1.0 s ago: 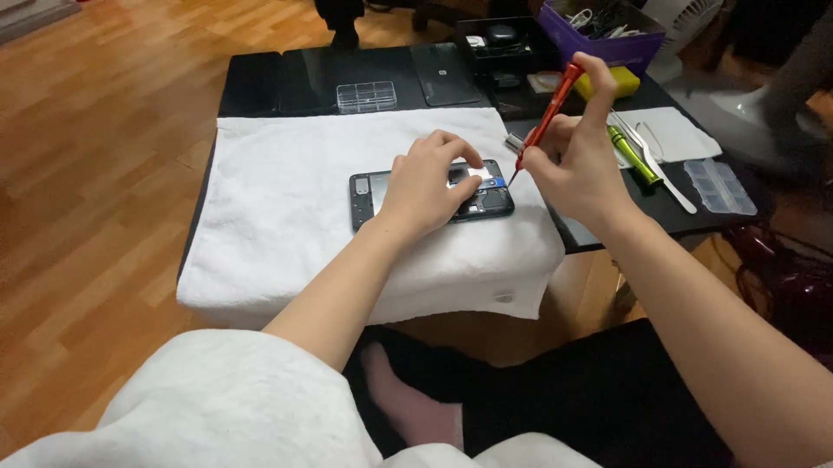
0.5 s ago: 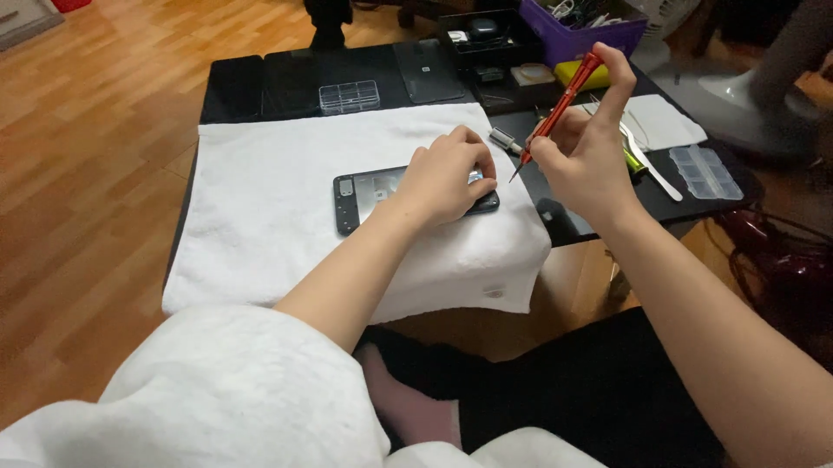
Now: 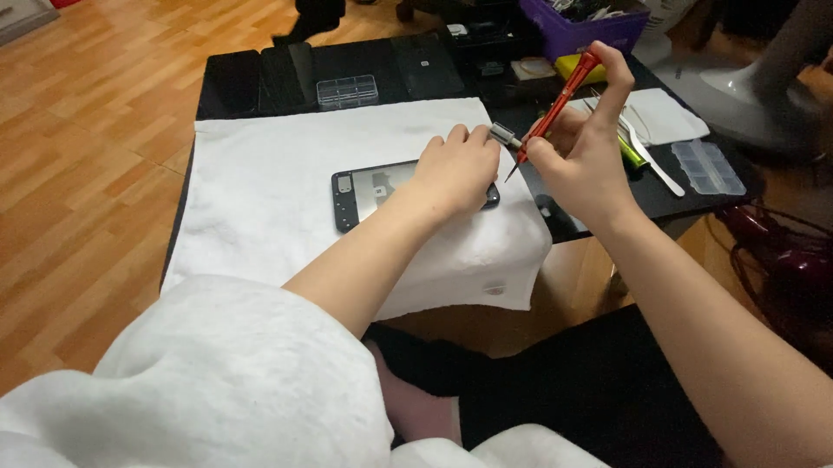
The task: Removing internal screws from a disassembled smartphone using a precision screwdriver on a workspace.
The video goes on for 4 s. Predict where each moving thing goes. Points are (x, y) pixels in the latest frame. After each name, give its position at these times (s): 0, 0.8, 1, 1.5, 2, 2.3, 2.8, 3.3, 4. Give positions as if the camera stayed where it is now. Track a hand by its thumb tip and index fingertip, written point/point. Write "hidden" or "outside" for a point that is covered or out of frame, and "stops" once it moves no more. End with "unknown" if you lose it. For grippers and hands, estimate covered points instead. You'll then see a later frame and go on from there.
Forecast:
red precision screwdriver: (554, 110) (550, 113) (551, 114) (542, 110) (518, 108) (518, 109) (518, 109) (519, 110) (512, 110)
left hand: (483, 177)/(490, 158) (481, 179)/(484, 163) (483, 177)/(484, 164) (488, 160)/(481, 157) (467, 180)/(478, 170) stops
right hand: (533, 140)/(581, 54) (526, 143)/(573, 56) (527, 143)/(571, 58) (519, 138)/(569, 52) (494, 141)/(533, 55) (494, 142)/(530, 54) (496, 141)/(533, 51) (497, 138)/(536, 52) (486, 139)/(523, 57)

